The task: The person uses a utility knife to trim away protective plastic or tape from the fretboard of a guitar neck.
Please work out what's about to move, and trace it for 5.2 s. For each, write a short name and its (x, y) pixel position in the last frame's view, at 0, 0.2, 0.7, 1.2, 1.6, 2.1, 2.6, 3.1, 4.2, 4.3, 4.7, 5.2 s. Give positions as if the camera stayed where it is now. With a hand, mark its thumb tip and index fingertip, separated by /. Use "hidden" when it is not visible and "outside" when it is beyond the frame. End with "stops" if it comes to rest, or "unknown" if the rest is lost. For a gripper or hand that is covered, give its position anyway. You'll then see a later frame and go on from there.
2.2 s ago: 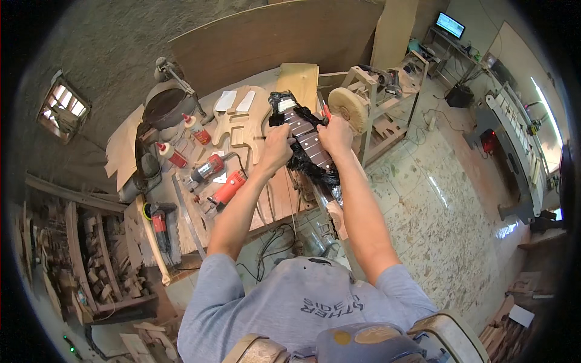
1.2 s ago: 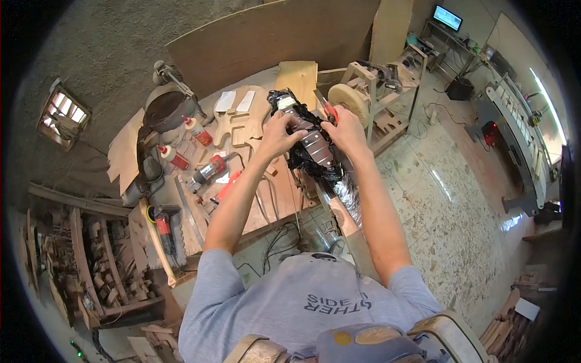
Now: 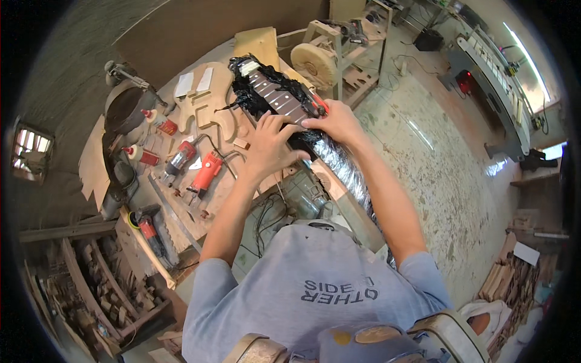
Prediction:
red utility knife: (318, 101) (321, 98) (332, 98) (326, 138) (351, 170) (380, 206) (395, 230) (412, 185) (349, 146) (344, 140) stops
black plastic wrap: (301, 136) (308, 133) (313, 134) (309, 133) (309, 131) (305, 128) (304, 126) (313, 126) (313, 127) stops
left hand: (301, 147)/(293, 125) (294, 139)/(294, 132) (311, 145)/(305, 132) (305, 139)/(300, 135) (302, 137)/(298, 132) (296, 132)/(292, 128) (296, 129)/(290, 125) (313, 141)/(304, 131) (307, 135)/(303, 135) (304, 135)/(301, 135) (299, 135)/(297, 134) (298, 136)/(296, 135)
right hand: (305, 120)/(320, 115) (310, 115)/(322, 117) (327, 112)/(329, 98) (339, 163)/(329, 137) (364, 196)/(355, 168) (390, 234)/(385, 205) (401, 257)/(398, 229) (407, 198)/(405, 177) (352, 150)/(343, 138) (349, 145)/(341, 133) (353, 144)/(343, 132) (355, 144)/(345, 131)

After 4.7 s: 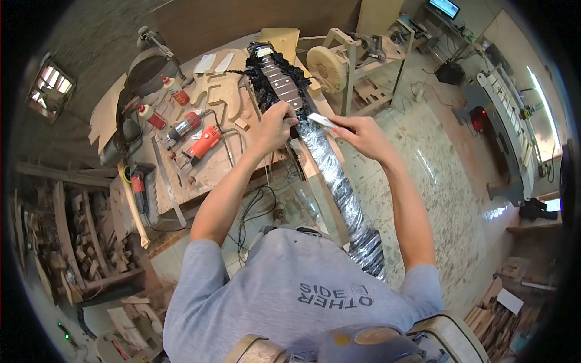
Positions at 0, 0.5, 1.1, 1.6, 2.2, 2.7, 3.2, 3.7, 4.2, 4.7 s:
red utility knife: (332, 126) (334, 127) (329, 123) (345, 134) (336, 138) (339, 150) (354, 132) (350, 155) (347, 154) (353, 173)
left hand: (291, 119)/(289, 117) (290, 119)/(288, 117) (289, 120)/(286, 116) (301, 132)/(298, 116) (300, 130)/(298, 124) (295, 131)/(294, 127) (305, 155)/(306, 135) (308, 149)/(303, 139) (309, 161)/(308, 151) (303, 154)/(304, 149)
right hand: (337, 132)/(331, 121) (339, 133)/(333, 121) (335, 130)/(329, 118) (350, 139)/(343, 125) (340, 142)/(331, 129) (347, 156)/(336, 141) (354, 143)/(353, 132) (334, 173)/(347, 159) (345, 164)/(346, 154) (355, 179)/(354, 171)

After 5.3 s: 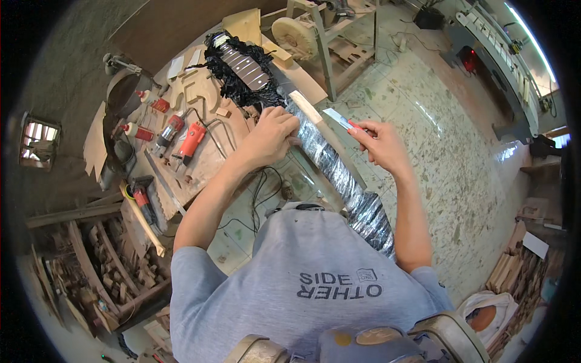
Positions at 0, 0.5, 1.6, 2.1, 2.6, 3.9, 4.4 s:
red utility knife: (352, 125) (345, 133) (366, 155) (354, 155) (363, 157) (337, 133) (303, 116)
left hand: (300, 147)/(293, 134) (313, 155)/(299, 144) (315, 164)/(310, 151) (308, 166)/(304, 161) (316, 168)/(317, 163) (287, 117)/(276, 111) (283, 110)/(276, 109)
right hand: (350, 132)/(350, 130) (344, 138)/(345, 137) (369, 162)/(369, 165) (354, 162)/(360, 160) (361, 163)/(366, 163) (337, 142)/(342, 138) (308, 131)/(304, 110)

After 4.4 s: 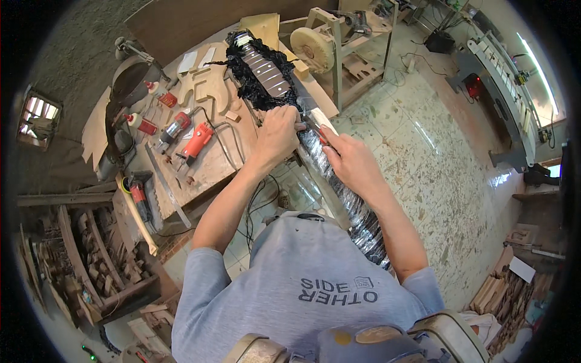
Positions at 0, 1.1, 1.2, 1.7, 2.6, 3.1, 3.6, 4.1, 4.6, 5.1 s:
red utility knife: (322, 134) (341, 135) (341, 134) (327, 133) (331, 148) (354, 148) (331, 150) (332, 152) (363, 166) (335, 158)
black plastic wrap: (290, 102) (291, 100) (290, 100) (291, 105) (291, 106) (294, 112) (291, 106) stops
left hand: (300, 125)/(294, 123) (298, 130)/(297, 125) (297, 131)/(297, 125) (296, 134)/(296, 132) (295, 132)/(293, 130) (306, 141)/(304, 127) (305, 139)/(306, 135) (299, 140)/(297, 137) (319, 150)/(306, 136) (310, 142)/(303, 139)
right hand: (325, 149)/(324, 128) (338, 147)/(343, 123) (336, 147)/(344, 121) (317, 155)/(332, 121) (336, 166)/(334, 143) (351, 159)/(355, 134) (335, 166)/(333, 144) (338, 168)/(334, 146) (358, 175)/(364, 152) (339, 173)/(338, 152)

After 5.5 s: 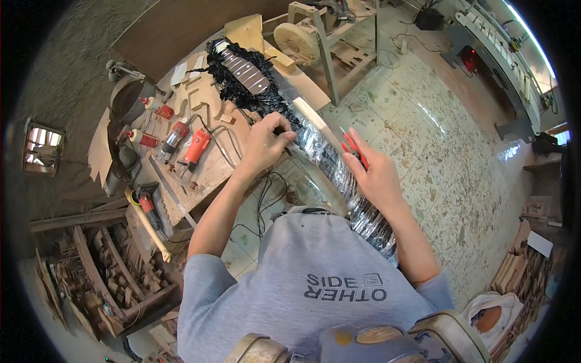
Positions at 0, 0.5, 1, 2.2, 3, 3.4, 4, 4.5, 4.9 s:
red utility knife: (351, 147) (311, 102) (292, 100) (298, 101) (304, 109) (303, 114) (305, 122) stops
black plastic wrap: (274, 104) (281, 114) stops
left hand: (293, 134)/(285, 133) (276, 102)/(261, 97) (274, 98)/(267, 97) (273, 104)/(266, 100) (287, 115)/(276, 106) (289, 119)/(276, 107) (281, 111)/(276, 110) (280, 109)/(276, 110) (273, 110)/(269, 109)
right hand: (346, 157)/(350, 132) (308, 112)/(311, 94) (294, 112)/(297, 96) (300, 115)/(300, 97) (305, 122)/(305, 104) (306, 124)/(305, 104) (309, 134)/(306, 114) stops

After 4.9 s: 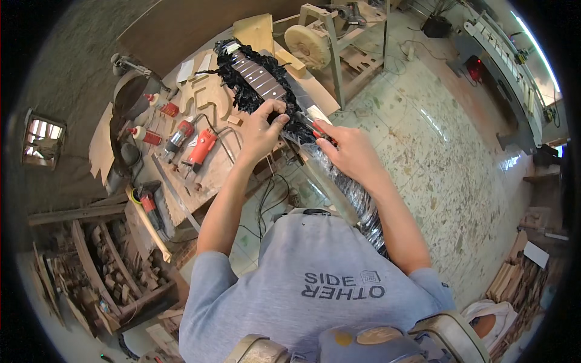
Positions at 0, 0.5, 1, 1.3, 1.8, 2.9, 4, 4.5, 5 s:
red utility knife: (317, 129) (325, 127) (317, 129) (332, 136) (297, 106) (320, 87) (323, 129) (315, 127) (326, 139)
left hand: (285, 117)/(281, 115) (302, 135)/(290, 123) (298, 128)/(289, 126) (279, 102)/(271, 103) (291, 130)/(282, 124) (307, 129)/(294, 108) (296, 114)/(291, 115) (296, 112)/(295, 111) (289, 109)/(285, 112)
right hand: (323, 140)/(319, 121) (325, 138)/(325, 117) (321, 145)/(319, 124) (328, 147)/(329, 123) (303, 126)/(303, 111) (301, 106)/(307, 90) (323, 144)/(328, 119) (316, 144)/(319, 118) (325, 151)/(328, 124)

